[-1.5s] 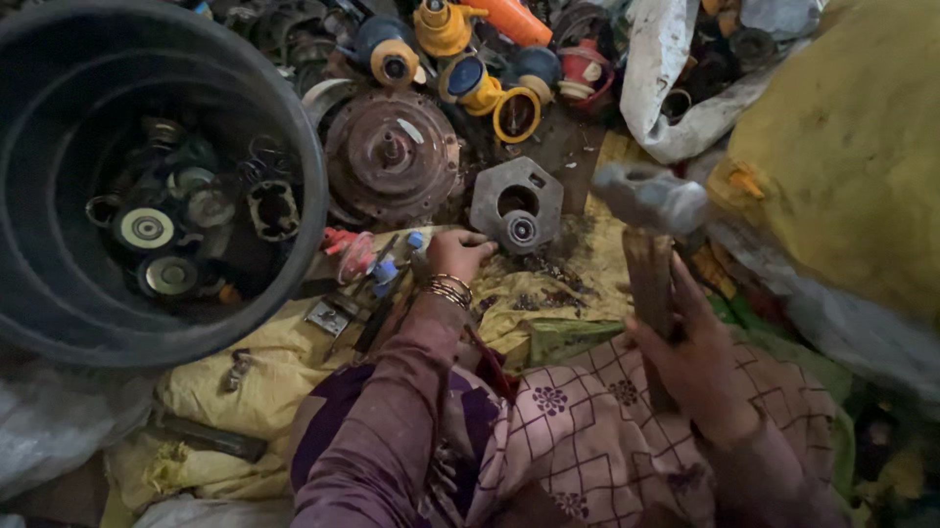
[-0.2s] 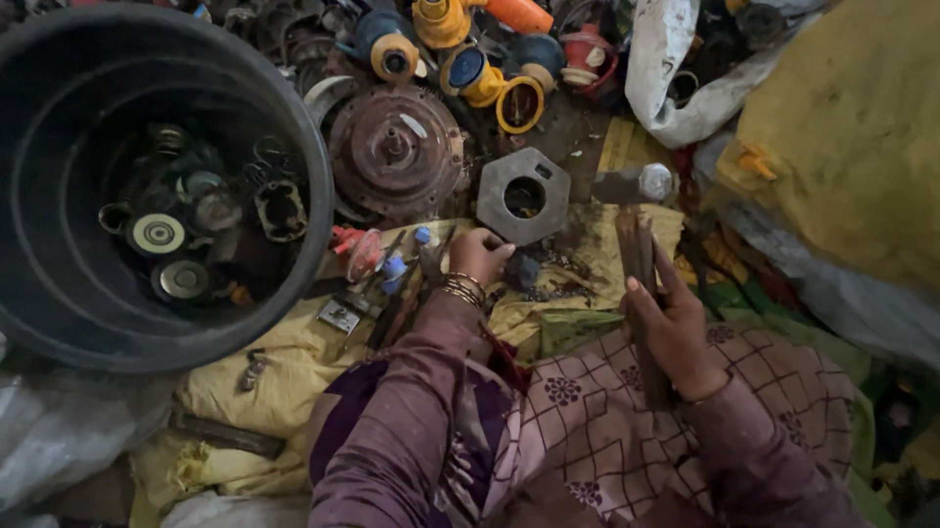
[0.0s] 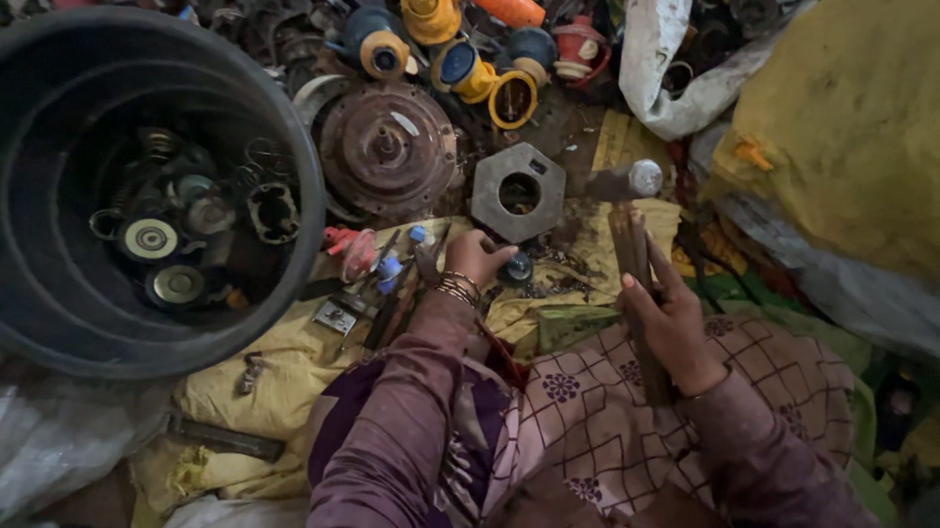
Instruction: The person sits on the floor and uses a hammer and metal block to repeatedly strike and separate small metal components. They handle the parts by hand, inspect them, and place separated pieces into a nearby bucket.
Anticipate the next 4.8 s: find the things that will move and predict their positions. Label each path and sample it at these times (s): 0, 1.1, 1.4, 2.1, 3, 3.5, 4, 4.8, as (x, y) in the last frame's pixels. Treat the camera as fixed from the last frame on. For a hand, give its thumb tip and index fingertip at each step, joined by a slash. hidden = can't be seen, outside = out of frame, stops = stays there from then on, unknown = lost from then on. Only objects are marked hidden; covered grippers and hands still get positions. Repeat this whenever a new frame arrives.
wooden-handled hammer: (633, 261) (609, 256) (600, 260) (599, 278) (565, 272) (573, 257) (624, 329) (605, 353)
round grey metal valve body: (517, 267) (520, 221) stops
small metal pin with spring: hidden hidden hidden hidden hidden hidden (486, 224) (558, 305)
left hand: (512, 253)/(488, 254) (503, 237)/(501, 233) (522, 235)/(482, 186) (526, 265)/(468, 182) (528, 259)/(475, 179) (520, 250)/(493, 179) (496, 239)/(485, 216) (555, 299)/(563, 293)
right hand: (626, 282)/(643, 233) (602, 291)/(615, 247) (597, 298)/(617, 245) (589, 304)/(597, 263) (565, 305)/(576, 261) (570, 281)/(577, 246) (618, 349)/(625, 299) (600, 310)/(588, 286)

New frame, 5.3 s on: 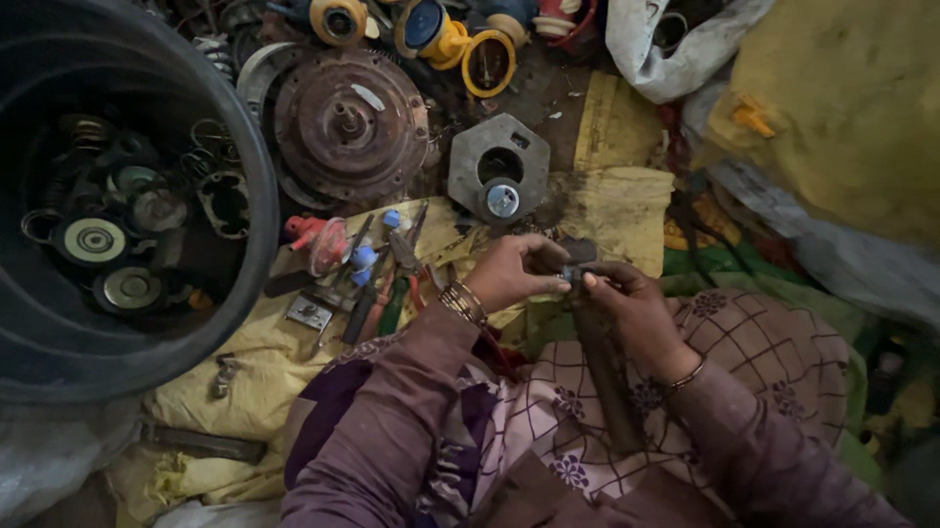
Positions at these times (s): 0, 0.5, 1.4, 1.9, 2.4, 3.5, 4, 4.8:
round grey metal valve body: (501, 199) (501, 199) (501, 199) (570, 257) (600, 248) (559, 262) (552, 251) (555, 249)
left hand: (566, 285)/(566, 258) (535, 241)/(538, 239) (492, 185)/(487, 185) (506, 185)/(504, 183) (465, 229)/(462, 224) (580, 300)/(561, 231) (555, 277)/(551, 240) (550, 271)/(559, 244)
right hand: (591, 280)/(582, 273) (610, 268)/(607, 260) (525, 203)/(533, 155) (582, 279)/(578, 234) (631, 236)/(606, 225) (603, 247)/(569, 250) (594, 261)/(581, 253) (581, 277)/(589, 226)

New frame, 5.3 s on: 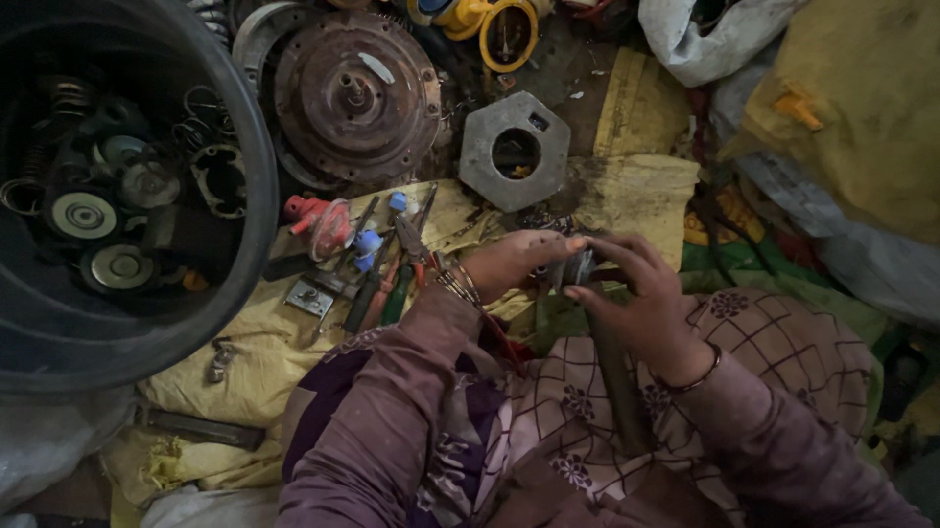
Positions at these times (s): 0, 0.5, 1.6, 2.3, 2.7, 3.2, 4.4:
round grey metal valve body: (573, 261) (574, 253) (572, 253) (570, 259) (572, 249) (571, 242) (571, 235)
left hand: (573, 239)/(575, 266) (586, 247)/(570, 258) (593, 262)/(552, 257) (589, 241)/(558, 271) (598, 252)/(554, 256) (607, 267)/(549, 209) (598, 242)/(551, 232)
right hand: (572, 290)/(585, 239) (579, 284)/(596, 234) (574, 285)/(588, 238) (575, 285)/(596, 237) (587, 276)/(602, 237) (596, 264)/(599, 249) (593, 262)/(605, 241)

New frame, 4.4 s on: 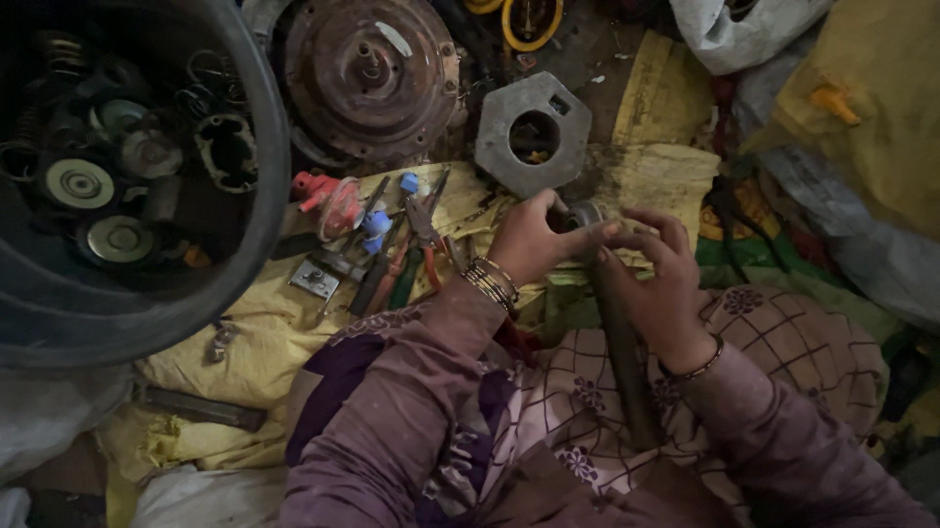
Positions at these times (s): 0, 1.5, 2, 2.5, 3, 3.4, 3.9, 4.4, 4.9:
wooden-handled hammer: (617, 329) (617, 329) (617, 329) (617, 329) (617, 329) (617, 329) (617, 329) (617, 329) (637, 286)
round grey metal valve body: (583, 224) (573, 225) (554, 218) (492, 156) (537, 134) (537, 134) (533, 166) stops
small blue and silver valve insert: hidden hidden (564, 222) (532, 198) (505, 177) (486, 163) hidden hidden hidden
left hand: (610, 232)/(560, 220) (583, 192)/(560, 227) (544, 162)/(574, 200) (514, 157)/(472, 160) (521, 159)/(498, 162) (477, 134)/(489, 145) (522, 153)/(514, 148) (526, 171)/(517, 169) (507, 154)/(501, 158)
right hand: (602, 253)/(616, 231) (597, 261)/(612, 249) (634, 229)/(661, 192) (615, 239)/(624, 210) (585, 299)/(618, 290) (584, 188)/(600, 148) (558, 198)/(544, 171) (614, 292)/(626, 281) (624, 287)/(642, 253)

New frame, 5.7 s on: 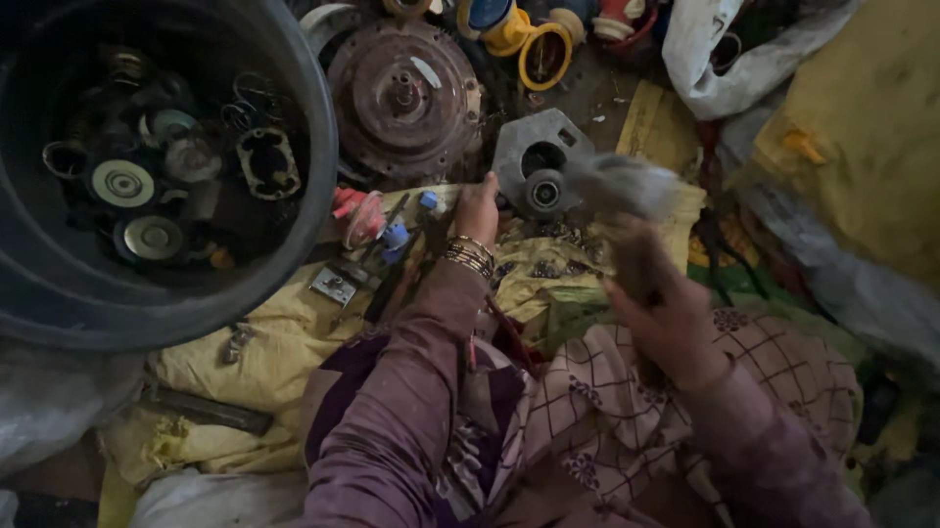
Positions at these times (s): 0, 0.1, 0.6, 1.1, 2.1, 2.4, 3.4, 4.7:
wooden-handled hammer: (643, 257) (687, 261) (606, 258) (819, 274) (635, 242) (630, 231) (846, 236) (631, 247)
left hand: (489, 166)/(494, 188) (502, 166)/(499, 172) (494, 158)/(494, 180) (488, 172)/(498, 187) (491, 171)/(498, 180) (494, 160)/(487, 164) (485, 166)/(487, 176) (481, 161)/(486, 174)
right hand: (613, 289)/(651, 227) (636, 295)/(668, 260) (588, 291)/(605, 227) (733, 315)/(810, 280) (610, 255)/(634, 215) (608, 244)/(634, 197) (744, 272)/(778, 248) (610, 229)/(649, 189)

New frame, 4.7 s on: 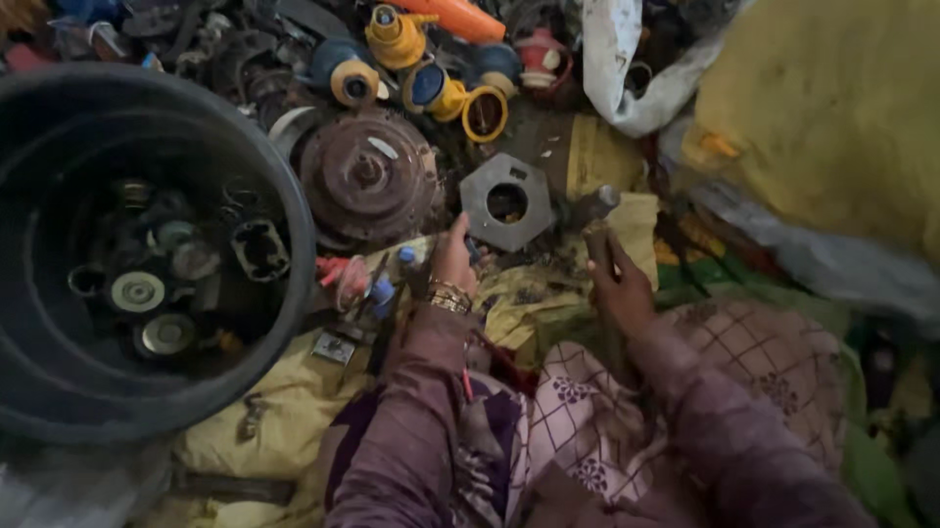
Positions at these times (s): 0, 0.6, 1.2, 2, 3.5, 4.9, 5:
wooden-handled hammer: (602, 261) (621, 355) (610, 369) stops
round grey metal valve body: (550, 214) (550, 214) (594, 215) (598, 274) stops
left hand: (458, 211)/(467, 222) (459, 211)/(463, 215) (473, 233)/(484, 246) (480, 234)/(493, 248) (481, 240)/(493, 250) (469, 231)/(487, 243) (477, 237)/(492, 250)
right hand: (588, 249)/(614, 206) (614, 347)/(607, 299) (592, 234)/(599, 212) (603, 226)/(605, 215) (563, 249)/(561, 221) (603, 279)/(612, 254) (614, 297)/(624, 275)

